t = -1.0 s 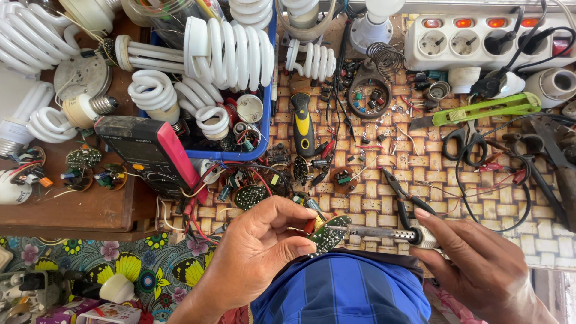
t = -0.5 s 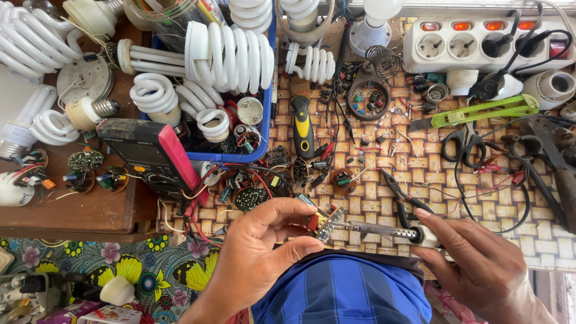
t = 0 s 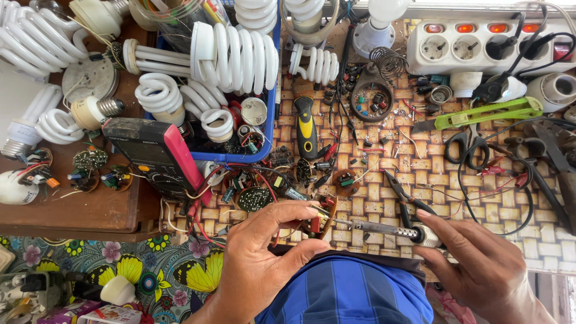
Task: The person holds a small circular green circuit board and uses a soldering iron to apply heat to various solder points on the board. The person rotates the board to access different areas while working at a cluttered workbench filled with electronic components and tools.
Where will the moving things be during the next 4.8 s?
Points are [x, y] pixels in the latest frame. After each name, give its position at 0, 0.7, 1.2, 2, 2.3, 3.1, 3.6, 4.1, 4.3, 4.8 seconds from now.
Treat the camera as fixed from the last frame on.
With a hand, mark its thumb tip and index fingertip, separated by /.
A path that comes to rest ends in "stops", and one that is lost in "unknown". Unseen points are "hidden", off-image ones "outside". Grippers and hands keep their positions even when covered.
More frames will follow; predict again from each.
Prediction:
small round green circuit board: [323, 219] [314, 210] [327, 231] [329, 236] [331, 236] [327, 236] [320, 241] stops
soldering iron with white handle: [415, 234] [416, 233] [406, 241] stops
left hand: [327, 243]/[313, 214] [322, 236]/[307, 217] [314, 239]/[313, 212] [310, 228]/[318, 212] [311, 224]/[321, 210] [311, 222]/[326, 209] [308, 223]/[323, 213] [309, 226]/[326, 215] stops
right hand: [417, 246]/[426, 215] [420, 246]/[424, 216] [413, 257]/[416, 223] [408, 259]/[415, 227] [415, 258]/[415, 224] [421, 258]/[410, 224] [414, 256]/[411, 223] stops

